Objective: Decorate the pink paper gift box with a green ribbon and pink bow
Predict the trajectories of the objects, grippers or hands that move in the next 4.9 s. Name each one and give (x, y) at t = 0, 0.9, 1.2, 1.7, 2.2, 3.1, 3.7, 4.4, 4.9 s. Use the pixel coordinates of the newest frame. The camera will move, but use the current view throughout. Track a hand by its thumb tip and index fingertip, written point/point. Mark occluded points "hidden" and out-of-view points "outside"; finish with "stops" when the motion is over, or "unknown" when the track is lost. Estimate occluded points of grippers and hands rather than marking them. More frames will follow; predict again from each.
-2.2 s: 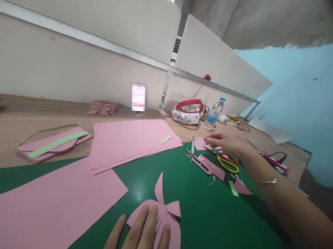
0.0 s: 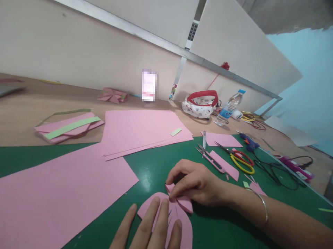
right hand: (173, 196)/(170, 203) (174, 194)/(175, 204) (175, 193)/(179, 200) (175, 192)/(180, 199) (177, 187)/(173, 189) (187, 207)/(193, 212) (185, 208)/(196, 209) (179, 209)/(185, 211) (181, 209)/(186, 220)

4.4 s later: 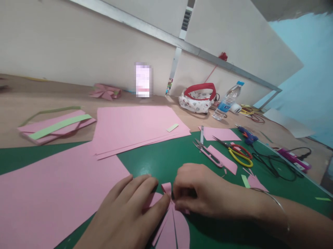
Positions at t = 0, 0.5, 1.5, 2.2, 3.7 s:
right hand: (175, 205)/(181, 208) (177, 206)/(182, 216) (180, 204)/(181, 200) (174, 206)/(179, 216) (180, 201)/(183, 218)

